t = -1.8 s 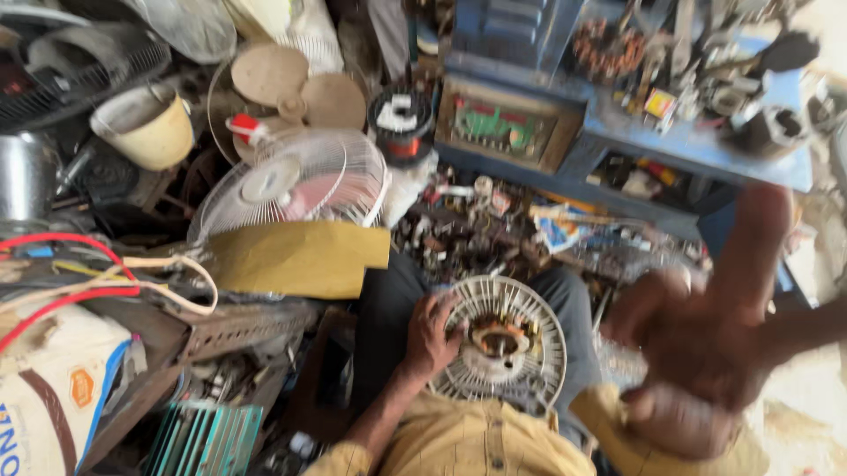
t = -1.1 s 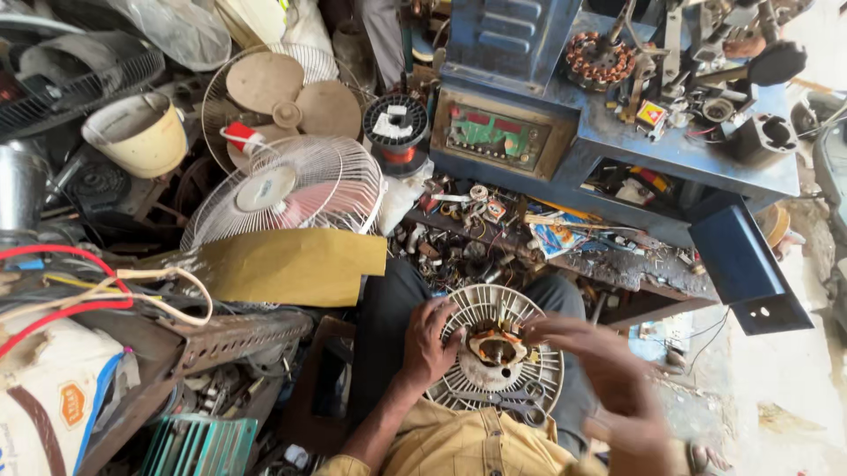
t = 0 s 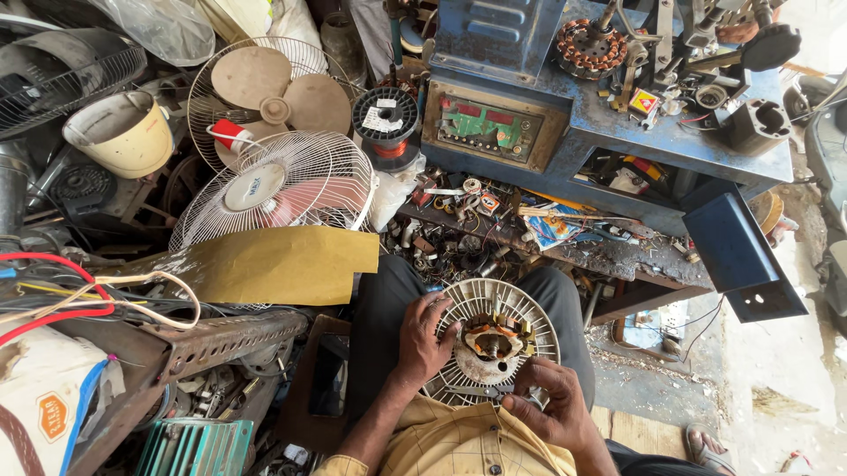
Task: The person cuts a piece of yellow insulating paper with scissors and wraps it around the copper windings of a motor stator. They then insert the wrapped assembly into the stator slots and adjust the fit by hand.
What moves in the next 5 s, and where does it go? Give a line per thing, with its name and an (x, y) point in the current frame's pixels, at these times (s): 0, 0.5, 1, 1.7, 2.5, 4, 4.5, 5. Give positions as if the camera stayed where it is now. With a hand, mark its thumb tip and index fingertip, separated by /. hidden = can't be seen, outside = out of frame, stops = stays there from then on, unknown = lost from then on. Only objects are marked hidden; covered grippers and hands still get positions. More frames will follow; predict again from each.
left hand: (469, 312)/(456, 284) (469, 314)/(456, 286) (469, 312)/(456, 285) (468, 315)/(459, 286) (470, 315)/(462, 285) (481, 315)/(473, 282) (474, 316)/(467, 286) (472, 318)/(465, 288)
right hand: (503, 399)/(517, 396) (503, 398)/(517, 395) (519, 373)/(530, 363) (543, 336)/(653, 258) (590, 313)/outside outside/(834, 290) (670, 265)/(713, 274) (622, 361)/(639, 348)

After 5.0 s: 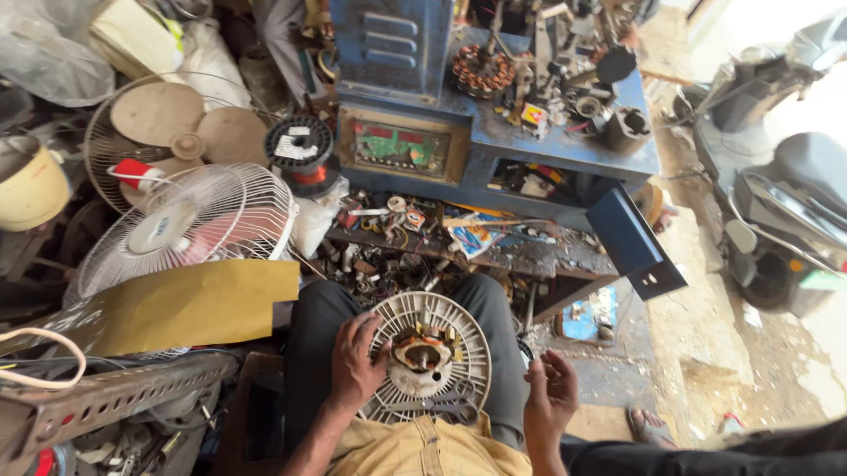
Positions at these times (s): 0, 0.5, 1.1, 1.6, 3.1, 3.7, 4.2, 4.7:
left hand: (395, 332)/(384, 303) (396, 333)/(384, 304) (397, 331)/(383, 300) (394, 337)/(384, 305) (391, 329)/(376, 302) (387, 337)/(375, 312) (395, 359)/(395, 347) (415, 358)/(416, 344)
right hand: (539, 353)/(553, 338) (511, 341)/(506, 343) (510, 337)/(502, 338) (506, 313)/(535, 308) (474, 353)/(475, 402) (479, 363)/(478, 399) (476, 376)/(485, 370) (442, 361)/(451, 351)

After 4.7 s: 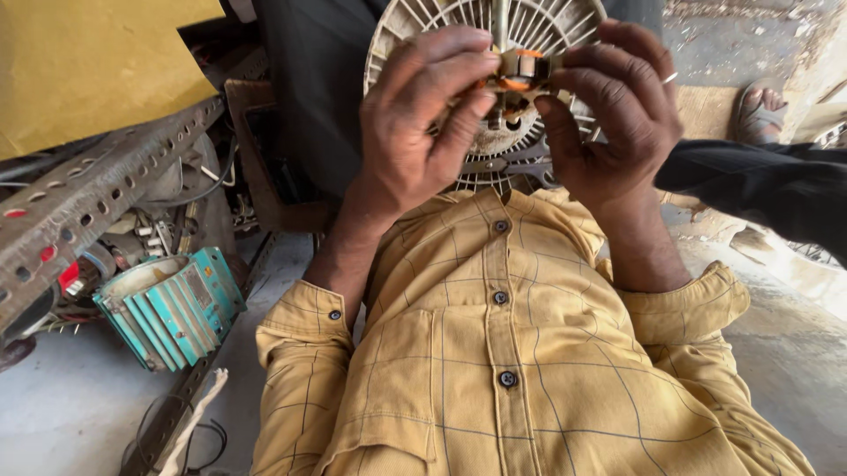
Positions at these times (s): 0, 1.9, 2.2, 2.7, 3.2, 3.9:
motor stator with copper windings: (516, 74) (505, 79) (505, 79) (505, 79) (505, 79) (543, 83)
left hand: (491, 93)/(494, 64) (539, 19)/(536, 5) (493, 44)/(497, 23) outside (541, 4)/(528, 1) (531, 112)/(519, 111)
right hand: (539, 90)/(561, 71) (534, 39)/(536, 40) (557, 153)/(541, 128) unknown

